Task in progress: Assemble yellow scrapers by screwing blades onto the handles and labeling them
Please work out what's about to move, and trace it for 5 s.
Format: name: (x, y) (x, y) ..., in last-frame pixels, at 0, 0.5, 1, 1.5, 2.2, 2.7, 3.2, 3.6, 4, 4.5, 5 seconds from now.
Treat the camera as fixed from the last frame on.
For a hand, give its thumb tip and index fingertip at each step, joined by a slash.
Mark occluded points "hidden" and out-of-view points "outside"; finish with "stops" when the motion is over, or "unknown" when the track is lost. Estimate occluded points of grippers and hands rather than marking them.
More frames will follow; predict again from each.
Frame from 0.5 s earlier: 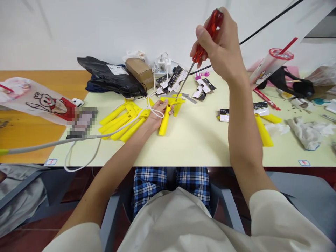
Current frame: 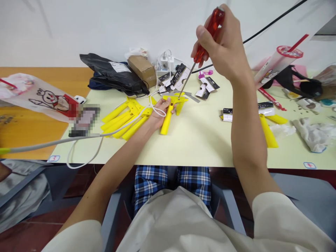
red-handled screwdriver: (201, 52) (199, 53) (193, 56) (186, 61) (191, 62) (190, 63) (188, 64) stops
right hand: (194, 30)/(212, 32) (192, 31)/(209, 33) (185, 48)/(190, 34) (181, 70)/(196, 41) (182, 66)/(188, 46) (179, 63)/(182, 46) (180, 65)/(174, 40) (183, 62)/(176, 37) (180, 63)/(177, 37) (185, 65)/(174, 36) (183, 69)/(173, 36)

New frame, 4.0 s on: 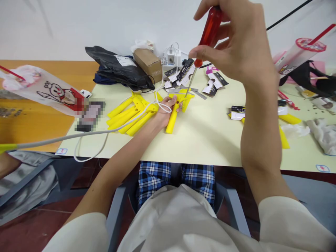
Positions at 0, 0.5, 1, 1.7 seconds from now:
right hand: (193, 54)/(192, 24) (198, 57)/(189, 24) (196, 62)/(188, 23) (195, 58)/(192, 25)

